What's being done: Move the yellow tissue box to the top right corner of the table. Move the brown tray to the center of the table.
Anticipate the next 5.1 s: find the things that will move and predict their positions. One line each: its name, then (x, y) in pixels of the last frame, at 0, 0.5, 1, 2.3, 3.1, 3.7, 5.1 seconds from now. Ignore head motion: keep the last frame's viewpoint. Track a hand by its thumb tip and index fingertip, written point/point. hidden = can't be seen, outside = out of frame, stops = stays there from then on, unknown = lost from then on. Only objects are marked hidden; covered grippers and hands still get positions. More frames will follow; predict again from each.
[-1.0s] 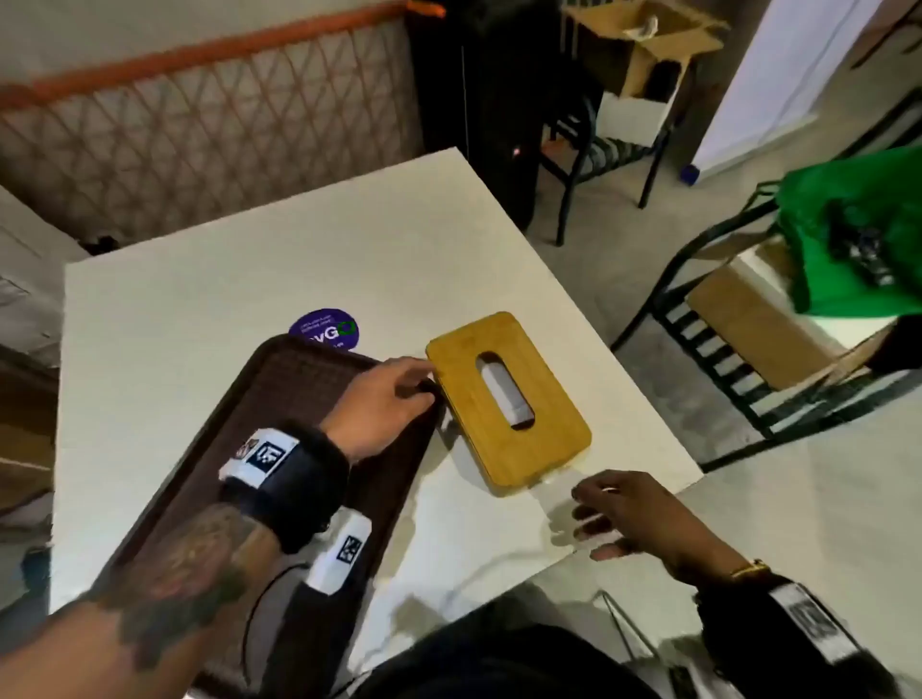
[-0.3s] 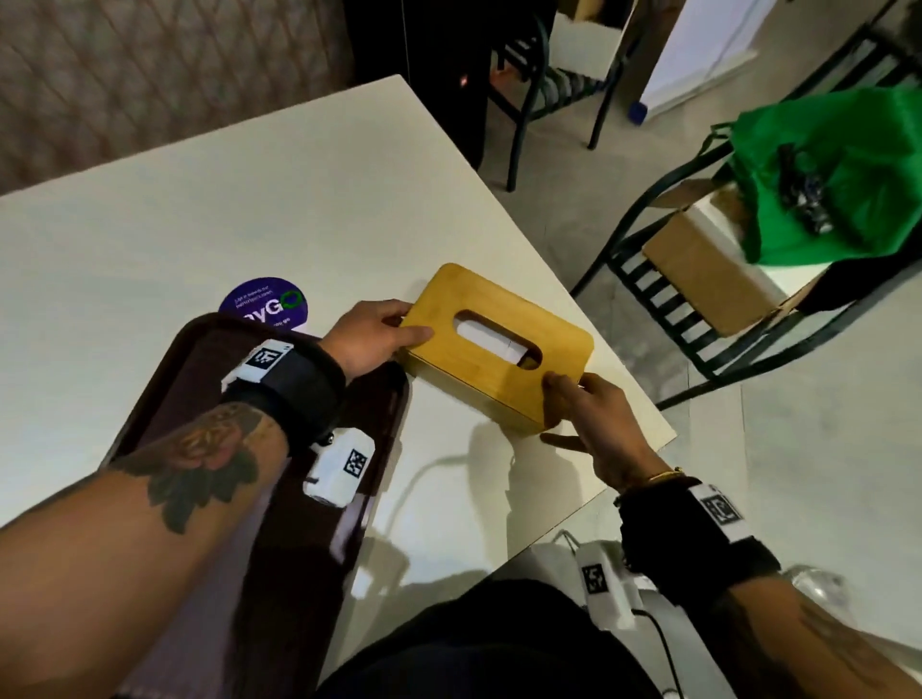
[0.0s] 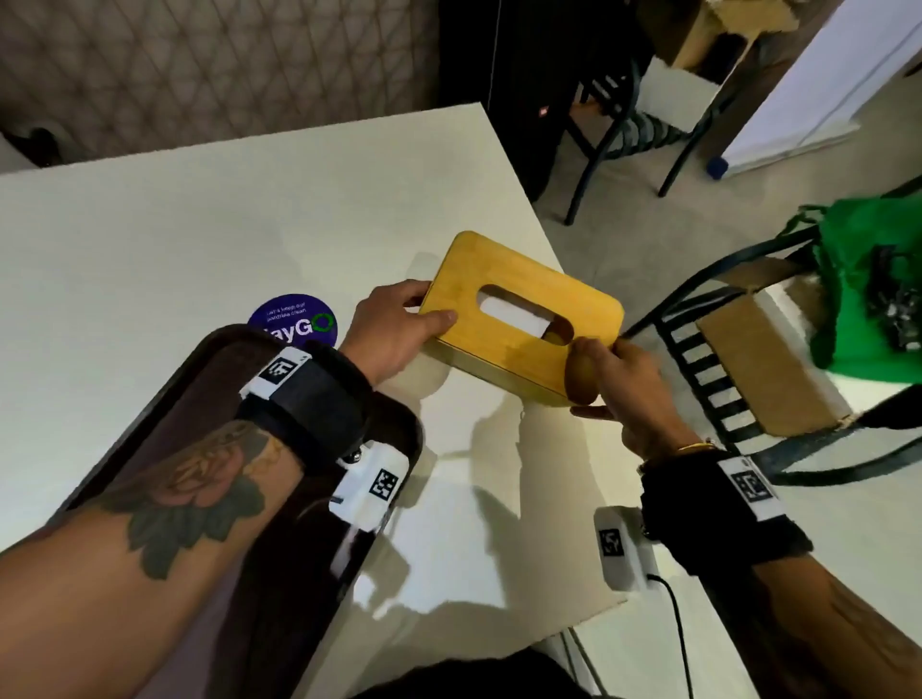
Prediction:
yellow tissue box: (521, 317) (432, 191) (427, 181) (422, 148) stops
brown plastic tray: (238, 533) (238, 533) (238, 533) (238, 533) (248, 500) (257, 416) (189, 265)
left hand: (459, 311)/(451, 290) (388, 193)/(383, 192) (389, 232)/(392, 208) (53, 608)/(34, 584) outside/(6, 686) (46, 589)/(37, 556) (3, 385)/(1, 367)
right hand: (582, 337)/(585, 351) (480, 168)/(500, 176) (456, 224)/(446, 188) (355, 375)/(349, 363) (375, 397)/(367, 397) (411, 419)/(407, 404) (348, 279)/(345, 268)

